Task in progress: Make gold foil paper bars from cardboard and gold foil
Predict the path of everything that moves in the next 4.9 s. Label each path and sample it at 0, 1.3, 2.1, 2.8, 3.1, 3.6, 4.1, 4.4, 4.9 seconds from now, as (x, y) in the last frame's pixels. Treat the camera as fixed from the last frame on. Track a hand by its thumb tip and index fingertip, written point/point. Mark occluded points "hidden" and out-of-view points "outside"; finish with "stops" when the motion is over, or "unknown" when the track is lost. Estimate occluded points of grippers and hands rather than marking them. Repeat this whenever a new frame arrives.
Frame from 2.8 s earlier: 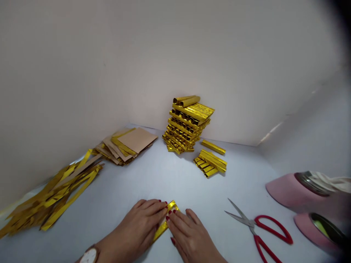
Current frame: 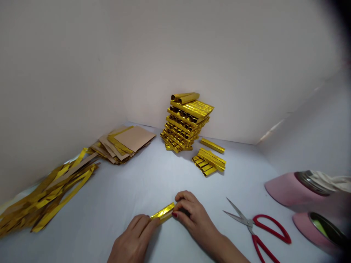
gold foil paper piece: (162, 214) (155, 222) (164, 209) (166, 222) (163, 223) (163, 224) (163, 226) (163, 226) (165, 222)
left hand: (152, 234)/(163, 221) (141, 242)/(147, 227) (152, 197)/(151, 198) (157, 219)/(159, 226) (154, 236)/(161, 231) (147, 226)/(163, 225) (149, 238)/(155, 236) (150, 237)/(155, 234) (149, 227)/(155, 228)
right hand: (175, 212)/(173, 215) (174, 233)/(164, 210) (173, 213)/(175, 225) (178, 216)/(175, 226) (181, 215)/(175, 220) (183, 233)/(172, 224) (185, 240)/(179, 241) (186, 241)/(179, 243) (187, 235)/(182, 243)

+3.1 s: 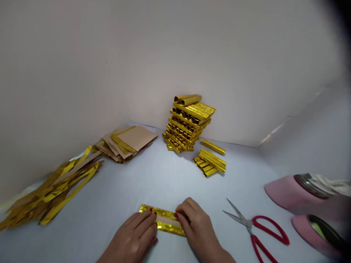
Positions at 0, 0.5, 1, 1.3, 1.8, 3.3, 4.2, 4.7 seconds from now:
left hand: (156, 232)/(162, 228) (149, 222)/(164, 222) (151, 234)/(156, 233) (151, 233)/(156, 231) (151, 223)/(156, 224) (148, 222)/(156, 222) (136, 232)/(154, 227) (149, 247)/(156, 230)
right hand: (182, 213)/(175, 218) (184, 231)/(173, 222) (186, 237)/(179, 238) (186, 238)/(180, 240) (187, 233)/(182, 240) (186, 230)/(181, 236) (188, 235)/(180, 236) (181, 247)/(170, 235)

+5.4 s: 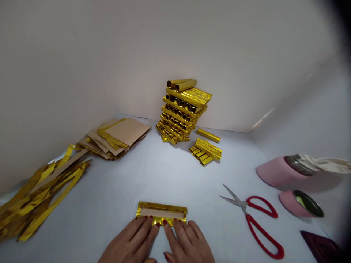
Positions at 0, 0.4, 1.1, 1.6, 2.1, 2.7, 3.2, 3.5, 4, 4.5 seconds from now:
left hand: (155, 252)/(158, 226) (156, 249)/(159, 225) (148, 245)/(153, 225) (139, 237)/(147, 225) (134, 220)/(149, 215) (135, 223)/(148, 217) (145, 225)/(153, 216) (150, 224)/(159, 219) (150, 223)/(158, 224) (148, 228)/(157, 220)
right hand: (164, 252)/(165, 225) (161, 258)/(161, 226) (191, 237)/(183, 226) (192, 231)/(182, 225) (189, 219)/(182, 222) (184, 219)/(179, 217) (173, 222)/(165, 220) (172, 221)/(164, 218) (172, 222)/(163, 220) (177, 220)/(168, 221)

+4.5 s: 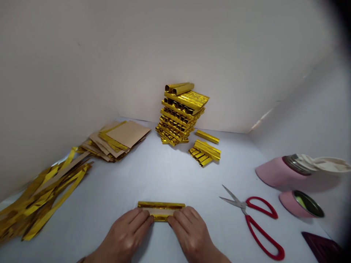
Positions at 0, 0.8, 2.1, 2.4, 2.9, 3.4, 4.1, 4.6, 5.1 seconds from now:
left hand: (147, 227)/(157, 220) (143, 221)/(151, 222) (140, 212)/(144, 199) (141, 220)/(154, 207) (138, 221)/(157, 210) (150, 227)/(158, 207) (144, 225)/(159, 215) (145, 220)/(159, 214) (154, 229)/(157, 216)
right hand: (175, 220)/(167, 221) (184, 214)/(179, 221) (186, 208)/(182, 199) (184, 208)/(177, 206) (185, 209)/(177, 205) (185, 207)/(177, 206) (183, 211)/(179, 213) (180, 214)/(180, 217) (181, 218)/(173, 215)

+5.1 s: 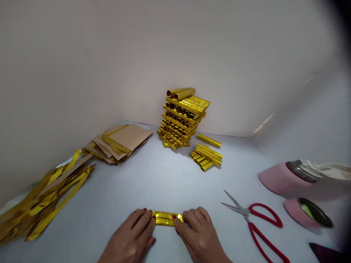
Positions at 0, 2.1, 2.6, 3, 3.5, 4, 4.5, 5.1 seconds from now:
gold foil paper piece: (163, 218) (166, 211) (166, 214) (169, 212) (167, 218) (173, 215) (176, 218) (167, 219)
left hand: (154, 233)/(158, 220) (164, 192)/(166, 198) (161, 191)/(167, 198) (161, 196)/(156, 203) (151, 213)/(158, 212) (160, 239)/(169, 219) unknown

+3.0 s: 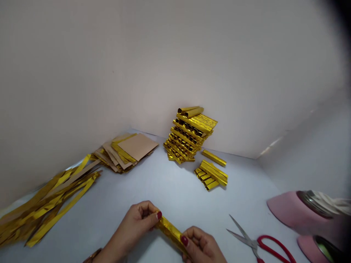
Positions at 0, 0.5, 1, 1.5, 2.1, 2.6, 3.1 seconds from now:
gold foil paper piece: (171, 232) (168, 240) (175, 237) (177, 240) (168, 241) (165, 240) (175, 241)
left hand: (164, 214)/(159, 221) (152, 232)/(160, 230) outside/(171, 241) unknown
right hand: (183, 232)/(183, 245) (185, 234)/(182, 241) (176, 260)/(167, 244) outside/(187, 248) outside/(172, 227) outside/(175, 228) outside/(174, 229)

